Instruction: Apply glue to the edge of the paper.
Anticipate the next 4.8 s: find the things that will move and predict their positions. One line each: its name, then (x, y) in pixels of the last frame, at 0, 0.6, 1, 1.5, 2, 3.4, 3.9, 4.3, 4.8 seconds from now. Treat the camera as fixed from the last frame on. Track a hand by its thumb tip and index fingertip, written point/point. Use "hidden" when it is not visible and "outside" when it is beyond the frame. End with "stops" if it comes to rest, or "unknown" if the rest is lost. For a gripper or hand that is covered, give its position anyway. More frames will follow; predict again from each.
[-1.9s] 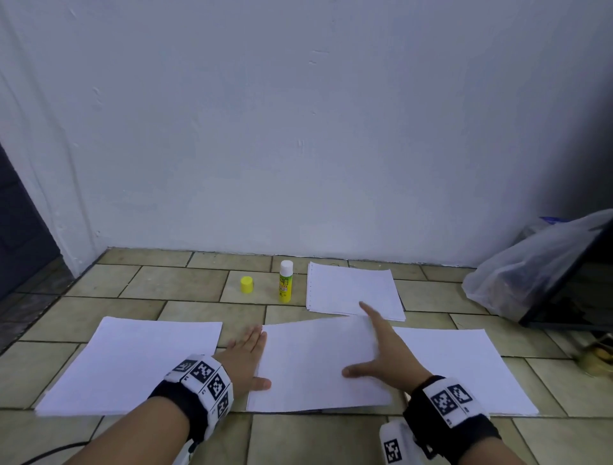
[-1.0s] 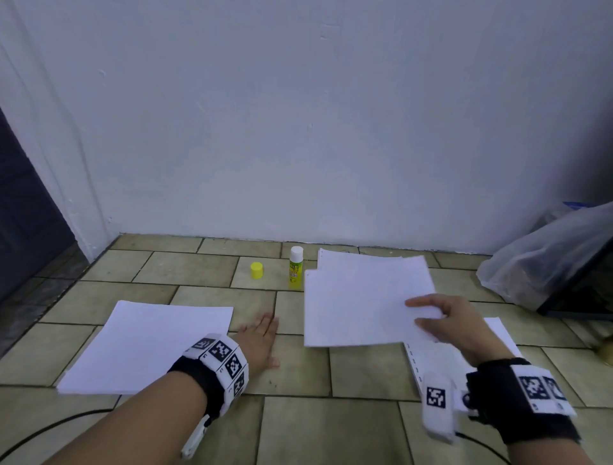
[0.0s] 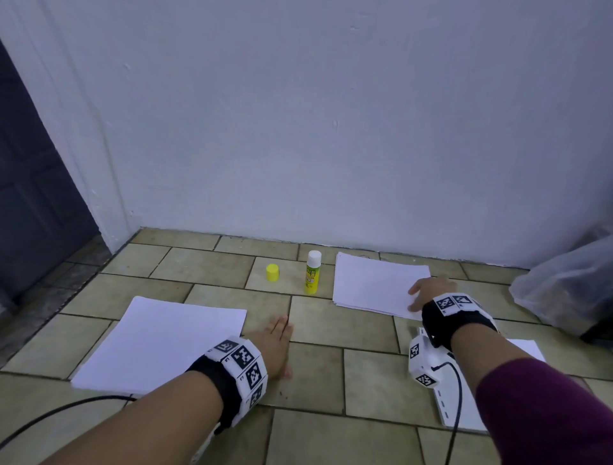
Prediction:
white perforated paper sheet: (163, 345) (163, 345) (163, 345) (177, 340) (193, 335) (315, 362) stops
yellow glue stick: (312, 272) (312, 272) (312, 272) (312, 272) (312, 272) (312, 272) (358, 284) (380, 318) (372, 308)
left hand: (289, 367)/(288, 319) (289, 365)/(286, 319) (274, 372)/(278, 310) unknown
right hand: (406, 308)/(411, 292) (405, 379)/(424, 310) (412, 415)/(429, 336) (411, 413)/(428, 335) (433, 365)/(424, 343) (314, 280)/(324, 261) (351, 289)/(356, 282) (380, 322)/(381, 304) (373, 310)/(371, 293)

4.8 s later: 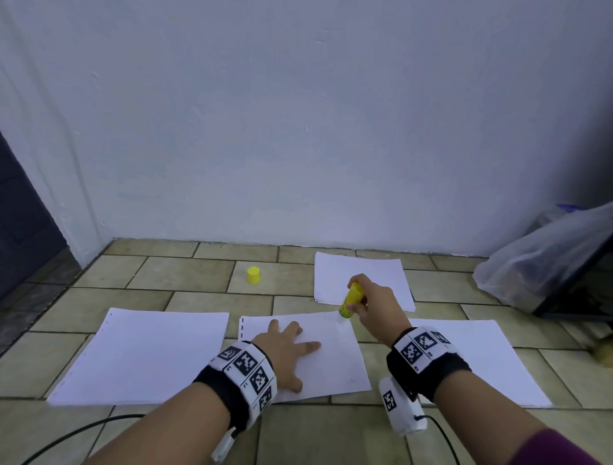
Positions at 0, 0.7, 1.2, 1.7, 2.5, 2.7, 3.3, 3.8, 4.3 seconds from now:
white perforated paper sheet: (303, 354) (303, 356) (298, 381) (305, 374) (305, 373) (305, 374) (318, 370) (305, 369) (306, 369)
yellow glue stick: (351, 301) (368, 352) (378, 304) (339, 302) (356, 345) (371, 361) (377, 311) (342, 302) (350, 324)
left hand: (300, 387)/(320, 341) (270, 362)/(315, 344) (288, 407)/(314, 350) (303, 392)/(297, 340) (298, 391)/(314, 347) (283, 363)/(313, 346) (297, 389)/(322, 352) (296, 388)/(310, 342) (293, 391)/(308, 344)
right hand: (352, 303)/(349, 287) (367, 356)/(358, 338) (379, 305)/(381, 288) (340, 301)/(338, 288) (359, 345)/(347, 331) (371, 360)/(358, 344) (378, 307)/(373, 294) (344, 300)/(340, 286) (354, 322)/(344, 307)

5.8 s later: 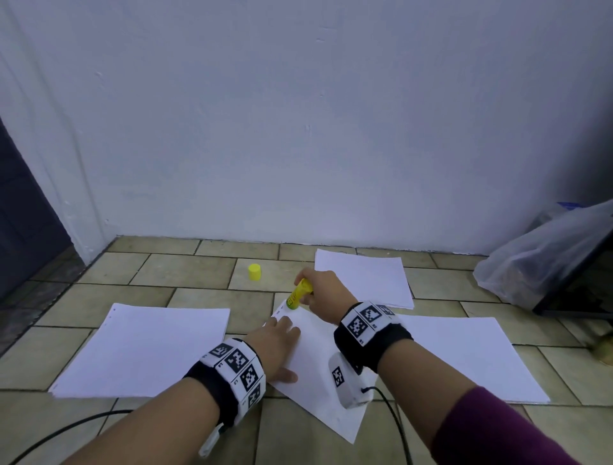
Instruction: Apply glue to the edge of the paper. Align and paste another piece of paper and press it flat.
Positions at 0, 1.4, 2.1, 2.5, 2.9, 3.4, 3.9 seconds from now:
white perforated paper sheet: (467, 358) (467, 358) (467, 358) (467, 358) (465, 358) (488, 331) (332, 353)
yellow glue stick: (298, 294) (298, 272) (287, 268) stops
left hand: (297, 375)/(295, 330) (280, 364)/(276, 322) (279, 362)/(277, 317) (284, 360)/(277, 321) (284, 362)/(287, 324) (281, 372)/(288, 327) (278, 373)/(282, 332)
right hand: (303, 296)/(297, 284) (295, 285)/(299, 278) (292, 276)/(306, 255) (415, 359)/(430, 324) (424, 374)/(429, 343) (461, 310)/(457, 315) (290, 351)/(300, 338)

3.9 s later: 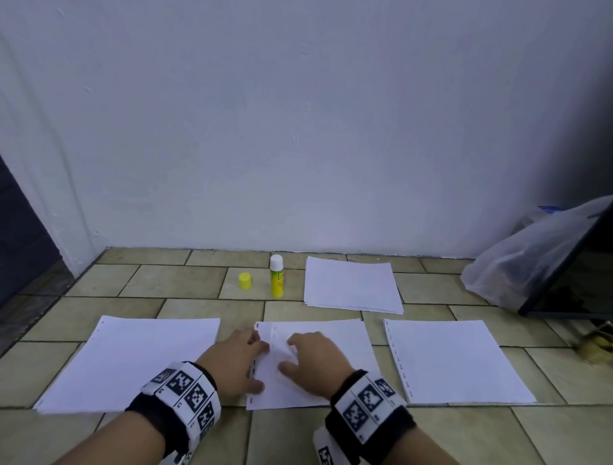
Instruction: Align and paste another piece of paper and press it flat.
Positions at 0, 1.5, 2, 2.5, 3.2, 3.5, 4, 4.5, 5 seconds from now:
left hand: (268, 382)/(273, 340) (262, 392)/(263, 349) (262, 391)/(260, 351) (263, 392)/(260, 351) (263, 392)/(261, 344) (263, 392)/(261, 343) (263, 393)/(266, 350) (239, 370)/(262, 347) (252, 369)/(254, 347)
right hand: (280, 359)/(290, 346) (263, 370)/(275, 347) (264, 370)/(277, 347) (269, 364)/(283, 354) (281, 352)/(291, 351) (278, 353)/(288, 346) (262, 377)/(277, 346) (278, 381)/(278, 343) (269, 398)/(280, 349)

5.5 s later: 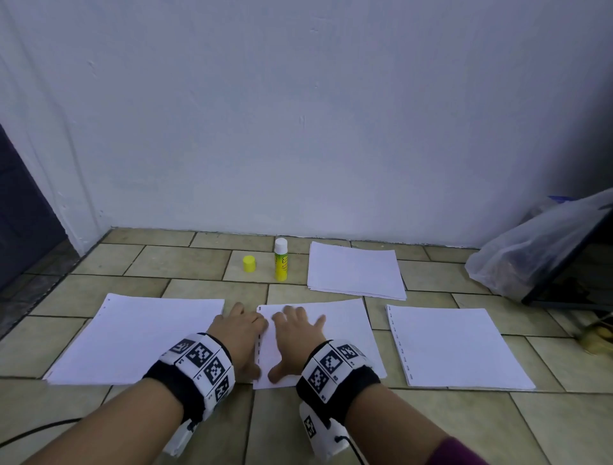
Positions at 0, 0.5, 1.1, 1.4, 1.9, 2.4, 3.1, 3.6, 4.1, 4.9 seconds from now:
white perforated paper sheet: (318, 342) (315, 344) (303, 373) (309, 371) (311, 369) (312, 370) (318, 362) (314, 356) (313, 356) (307, 360)
left hand: (264, 369)/(268, 320) (261, 369)/(268, 317) (289, 358)/(282, 338) (293, 364)/(292, 334) (291, 370)/(279, 309) (287, 368)/(280, 308) (287, 370)/(278, 314) (288, 369)/(266, 313) (286, 365)/(268, 315) (293, 355)/(285, 308)
right hand: (270, 374)/(277, 318) (332, 344)/(352, 305) (326, 361)/(326, 320) (304, 352)/(302, 323) (301, 339)/(300, 305) (314, 345)/(332, 309) (289, 357)/(283, 315) (297, 348)/(300, 313) (323, 361)/(335, 317) (300, 353)/(293, 311)

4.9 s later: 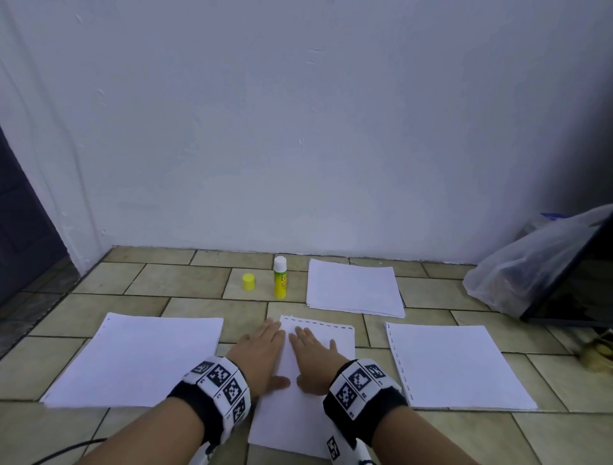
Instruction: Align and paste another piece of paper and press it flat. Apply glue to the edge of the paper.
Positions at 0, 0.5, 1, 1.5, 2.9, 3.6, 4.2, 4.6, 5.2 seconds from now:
white perforated paper sheet: (306, 380) (315, 380) (318, 380) (311, 376) (321, 355) (361, 268) (351, 287) stops
left hand: (292, 375)/(284, 327) (297, 377)/(282, 324) (296, 361)/(270, 346) (273, 382)/(271, 336) (281, 380)/(265, 327) (276, 375)/(267, 327) stops
right hand: (299, 373)/(292, 329) (333, 355)/(327, 325) (321, 380)/(325, 346) (332, 370)/(324, 336) (366, 368)/(357, 356) (410, 291)/(392, 278) (380, 307)/(380, 297) (381, 288)/(384, 284) (398, 373)/(395, 325)

